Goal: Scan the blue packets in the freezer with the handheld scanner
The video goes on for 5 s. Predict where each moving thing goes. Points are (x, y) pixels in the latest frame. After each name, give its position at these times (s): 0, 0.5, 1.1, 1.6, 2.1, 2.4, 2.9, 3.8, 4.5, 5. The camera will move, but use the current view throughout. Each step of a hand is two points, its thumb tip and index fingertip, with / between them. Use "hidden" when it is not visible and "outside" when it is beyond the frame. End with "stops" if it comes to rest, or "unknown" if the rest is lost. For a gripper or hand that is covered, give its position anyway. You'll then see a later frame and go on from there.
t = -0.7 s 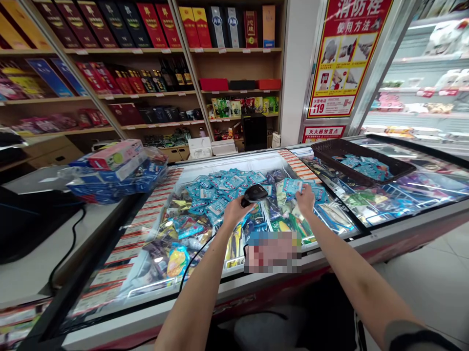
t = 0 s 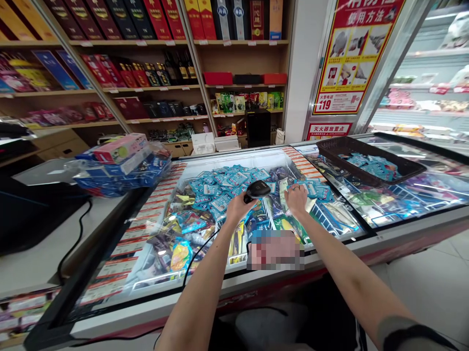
black handheld barcode scanner: (256, 190) (257, 190) (257, 189) (258, 191) (257, 190) (256, 190) (245, 189) (234, 188) (255, 189) (256, 190)
small blue packet: hidden (271, 189) (275, 186) (274, 187) (274, 186) (281, 187) (288, 185) hidden hidden hidden
small blue packet: hidden hidden hidden hidden hidden hidden hidden (256, 198) (274, 188) (274, 188)
left hand: (257, 200)/(251, 197) (257, 200)/(251, 197) (258, 199)/(252, 198) (258, 200)/(252, 198) (258, 200)/(252, 198) (257, 200)/(251, 198) (247, 198)/(241, 197) (236, 199)/(230, 198) (256, 200)/(250, 199) (257, 201)/(251, 199)
right hand: (285, 191)/(285, 193) (272, 192)/(276, 194) (282, 188)/(282, 188) (282, 189)/(282, 188) (282, 188)/(282, 188) (293, 188)/(292, 184) (290, 190)/(288, 184) (256, 201)/(262, 191) (276, 193)/(278, 193) (277, 193)/(279, 193)

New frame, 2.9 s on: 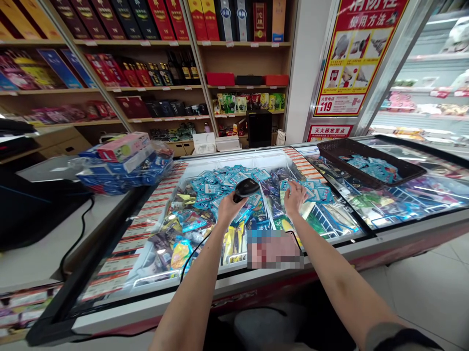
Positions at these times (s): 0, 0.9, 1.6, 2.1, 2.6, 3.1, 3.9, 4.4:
black handheld barcode scanner: (246, 188) (235, 188) (256, 189) (257, 190) (258, 190) (255, 188) (240, 185) (237, 184)
small blue packet: hidden (257, 198) (274, 188) (275, 188) (275, 188) (285, 185) (293, 186) hidden
left hand: (248, 198)/(242, 196) (237, 199)/(231, 198) (257, 200)/(251, 198) (258, 200)/(252, 199) (259, 201)/(252, 199) (255, 199)/(249, 197) (243, 194)/(237, 195) (240, 192)/(234, 195)
right hand: (290, 191)/(289, 185) (256, 201)/(263, 191) (277, 193)/(279, 193) (277, 193)/(280, 194) (278, 193)/(279, 192) (289, 192)/(296, 183) (287, 192)/(287, 189) (259, 190)/(261, 180)

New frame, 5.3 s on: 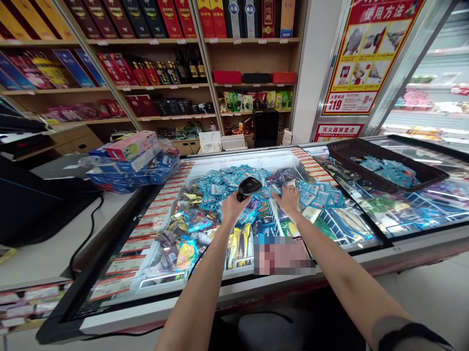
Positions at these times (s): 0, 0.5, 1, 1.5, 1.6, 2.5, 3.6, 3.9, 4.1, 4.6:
black handheld barcode scanner: (248, 186) (252, 189) (254, 189) (256, 190) (256, 190) (258, 193) (254, 190) (253, 190) (252, 191) (243, 191)
small blue packet: (273, 191) (274, 188) (276, 188) (277, 187) (277, 187) (276, 187) (296, 186) stops
left hand: (251, 196)/(244, 195) (253, 199)/(246, 196) (255, 200)/(248, 197) (256, 200)/(250, 197) (257, 201)/(250, 197) (259, 203)/(253, 200) (255, 200)/(249, 199) (255, 201)/(249, 200) (254, 201)/(248, 199) (245, 202)/(240, 201)
right hand: (275, 192)/(282, 188) (279, 193)/(283, 190) (277, 193)/(282, 193) (277, 193)/(283, 193) (277, 193)/(283, 194) (277, 193)/(283, 194) (298, 191)/(302, 185) (297, 192)/(301, 187) (295, 194)/(296, 188) (291, 196)/(291, 194)

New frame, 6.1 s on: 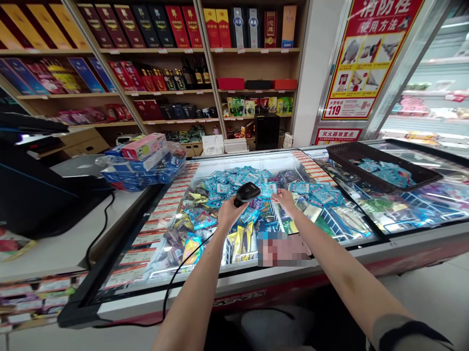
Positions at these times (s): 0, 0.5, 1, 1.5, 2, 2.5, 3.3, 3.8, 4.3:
black handheld barcode scanner: (247, 192) (249, 193) (251, 194) (255, 194) (258, 193) (243, 190) (238, 188) (233, 186) (239, 188)
small blue packet: (268, 190) (268, 190) (269, 190) (270, 189) (270, 188) (286, 187) (289, 187) hidden hidden
left hand: (248, 202)/(242, 201) (250, 203)/(244, 202) (253, 204)/(247, 202) (257, 204)/(251, 203) (259, 203)/(253, 203) (246, 200)/(240, 200) (240, 197)/(234, 198) (235, 194)/(230, 196) (241, 198)/(235, 198)
right hand: (271, 194)/(276, 194) (271, 194)/(275, 196) (271, 194)/(275, 195) (271, 193)/(275, 195) (271, 194)/(275, 196) (289, 193)/(296, 186) (276, 189)/(278, 189) (254, 187)/(254, 180) (258, 192)/(263, 188)

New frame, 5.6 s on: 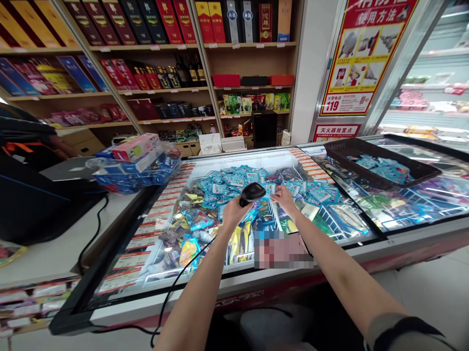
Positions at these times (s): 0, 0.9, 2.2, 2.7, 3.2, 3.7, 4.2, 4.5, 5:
black handheld barcode scanner: (252, 192) (250, 193) (237, 190) (238, 189) (246, 191) (253, 190) (255, 192) (252, 190) (251, 188)
small blue packet: hidden hidden (253, 199) (266, 191) (280, 184) (280, 183) (285, 184) (288, 184) (295, 185)
left hand: (254, 202)/(248, 201) (251, 202)/(244, 200) (239, 199)/(233, 200) (240, 200)/(234, 198) (248, 201)/(242, 200) (254, 200)/(248, 200) (257, 201)/(250, 199) (253, 199)/(247, 200) (253, 198)/(248, 200)
right hand: (271, 194)/(275, 191) (273, 194)/(275, 185) (247, 203)/(251, 199) (267, 193)/(272, 187) (280, 187)/(283, 182) (283, 188)/(288, 185) unknown

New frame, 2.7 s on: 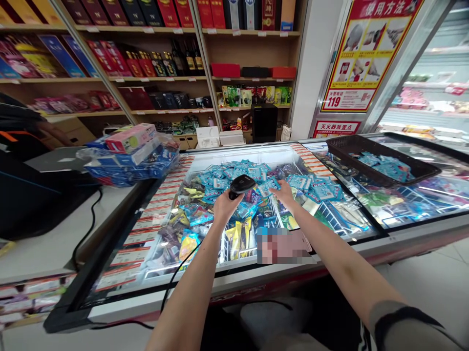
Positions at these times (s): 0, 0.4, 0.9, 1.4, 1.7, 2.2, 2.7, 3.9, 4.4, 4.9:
black handheld barcode scanner: (242, 184) (250, 186) (257, 185) (259, 187) (256, 185) (255, 184) (247, 182) (246, 182) (254, 185) (258, 186)
small blue packet: (269, 186) (283, 180) (284, 179) (289, 180) (292, 180) (299, 181) (297, 179) hidden hidden hidden
small blue packet: hidden hidden hidden hidden hidden hidden hidden (265, 181) (276, 179) (280, 180)
left hand: (244, 195)/(237, 193) (252, 196)/(245, 195) (258, 196)/(251, 195) (261, 197)/(254, 195) (258, 194)/(250, 195) (257, 193)/(251, 195) (250, 191)/(243, 192) (247, 191)/(241, 193) (256, 194)/(250, 194) (260, 194)/(253, 195)
right hand: (270, 188)/(275, 183) (284, 183)/(287, 178) (287, 184)/(292, 181) unknown

